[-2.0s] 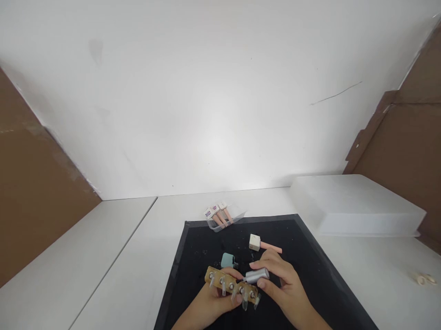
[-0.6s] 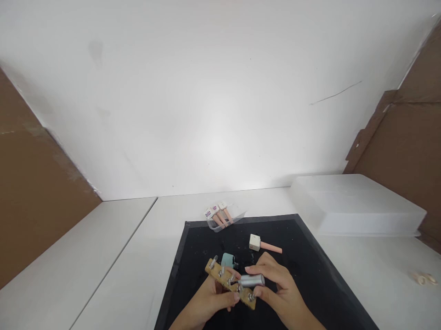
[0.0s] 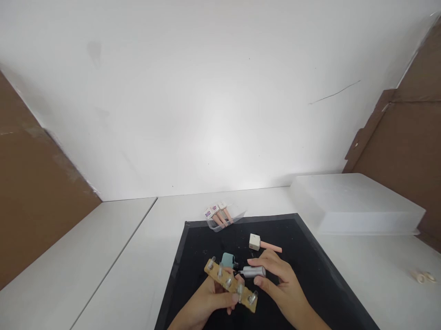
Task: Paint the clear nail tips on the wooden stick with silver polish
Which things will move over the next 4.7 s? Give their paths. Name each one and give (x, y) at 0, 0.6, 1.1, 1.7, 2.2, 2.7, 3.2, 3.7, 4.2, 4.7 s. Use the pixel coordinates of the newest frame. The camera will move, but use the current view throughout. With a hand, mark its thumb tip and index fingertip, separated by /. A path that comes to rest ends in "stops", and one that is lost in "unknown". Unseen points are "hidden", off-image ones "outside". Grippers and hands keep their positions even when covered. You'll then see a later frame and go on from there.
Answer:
wooden stick with clear nail tips: (231, 285) (233, 289) (236, 292) (232, 289) (239, 299) (240, 302) (239, 305) (243, 311) (242, 314) (234, 307)
left hand: (239, 297)/(237, 277) (236, 301)/(241, 287) (240, 303)/(240, 287) (237, 301)/(240, 286) (249, 320)/(249, 300) (250, 328)/(251, 307) outside/(252, 310) outside/(253, 314) outside/(253, 317) outside/(247, 317)
right hand: (255, 278)/(247, 265) (257, 280)/(248, 267) (254, 288)/(243, 272) (254, 271)/(248, 263) (256, 271)/(247, 267) (252, 276)/(244, 270) (260, 263)/(252, 261) (257, 270)/(248, 273) (254, 263)/(250, 270) (259, 261)/(250, 260)

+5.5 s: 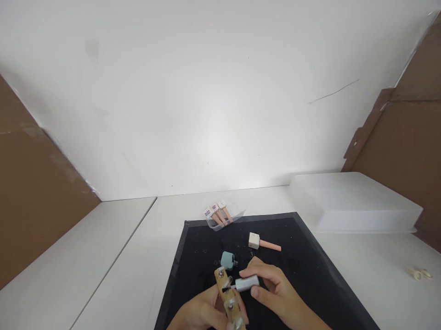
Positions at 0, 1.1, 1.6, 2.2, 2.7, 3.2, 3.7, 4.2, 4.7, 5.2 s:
wooden stick with clear nail tips: (232, 303) (231, 308) (238, 317) (240, 317) (239, 316) (238, 316) (239, 313) (239, 313) (238, 313) (236, 306)
silver nail polish brush cap: (246, 283) (253, 263) (258, 274) (253, 281) (255, 277) (257, 273) (254, 280) (253, 277) (258, 271) (256, 265)
left hand: outside/(246, 317) outside/(246, 323) outside/(254, 329) outside outside outside/(254, 329) outside/(256, 325) outside/(254, 326) outside/(253, 325) outside/(249, 316)
right hand: (253, 290)/(239, 277) (255, 265)/(248, 257) (257, 272)/(255, 278) (251, 279)/(246, 281) (252, 275)/(249, 281) (254, 271)/(253, 278) (253, 281)/(246, 281) (252, 278)/(247, 283) (256, 269)/(252, 274) (253, 262)/(248, 266)

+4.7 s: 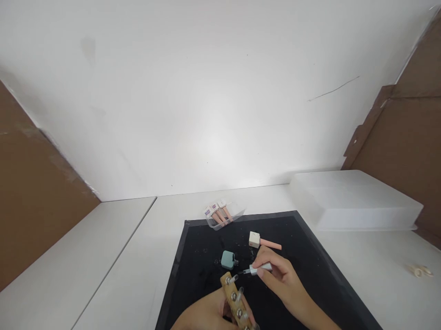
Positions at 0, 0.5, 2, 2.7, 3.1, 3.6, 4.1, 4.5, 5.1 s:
wooden stick with clear nail tips: (239, 312) (238, 304) (234, 293) (232, 289) (230, 289) (236, 295) stops
silver nail polish brush cap: (259, 269) (257, 263) (246, 264) (247, 260) (251, 254) (252, 263) (249, 269) stops
left hand: outside/(255, 323) outside/(251, 314) (241, 317)/(246, 297) (239, 310)/(243, 293) (239, 308)/(242, 293) (244, 321)/(247, 301) stops
right hand: (257, 266)/(254, 271) (254, 260)/(249, 263) (253, 268)/(249, 269) (253, 262)/(247, 261) (254, 254)/(250, 251) (254, 262)/(250, 259) (253, 269)/(249, 267) stops

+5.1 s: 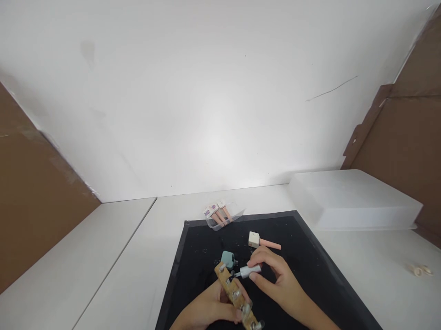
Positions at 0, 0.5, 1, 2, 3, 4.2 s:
silver nail polish brush cap: (249, 270) (253, 263) (249, 276) (253, 264) (254, 262) (252, 267)
right hand: (252, 271)/(249, 270) (256, 264)/(254, 263) (252, 279)/(249, 271) (256, 264)/(252, 249) (258, 265)/(255, 247) (253, 260)/(248, 256)

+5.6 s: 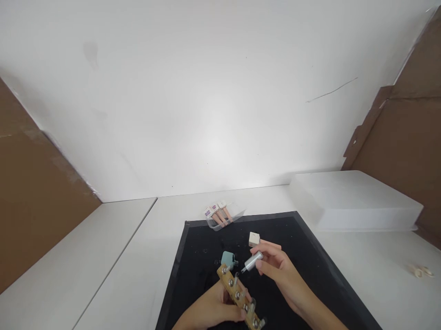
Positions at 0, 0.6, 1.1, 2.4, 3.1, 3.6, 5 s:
left hand: (250, 321)/(249, 300) (247, 321)/(249, 302) (245, 317)/(248, 301) (244, 323)/(248, 305) (245, 325)/(249, 307) (245, 324)/(249, 306) (240, 310)/(242, 289)
right hand: (255, 258)/(251, 252) (251, 263)/(248, 254) (252, 272)/(248, 263) (252, 265)/(248, 257) (252, 262)/(249, 256) (252, 263)/(248, 257) (257, 256)/(254, 261)

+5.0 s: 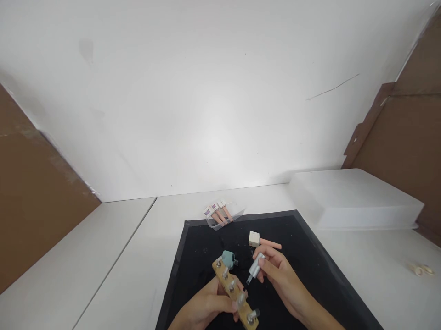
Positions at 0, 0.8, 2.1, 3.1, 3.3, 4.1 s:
right hand: (256, 255)/(254, 261) (253, 264)/(250, 265) (257, 260)/(255, 262) (254, 273)/(255, 272) (253, 272)/(254, 273) (263, 257)/(256, 261)

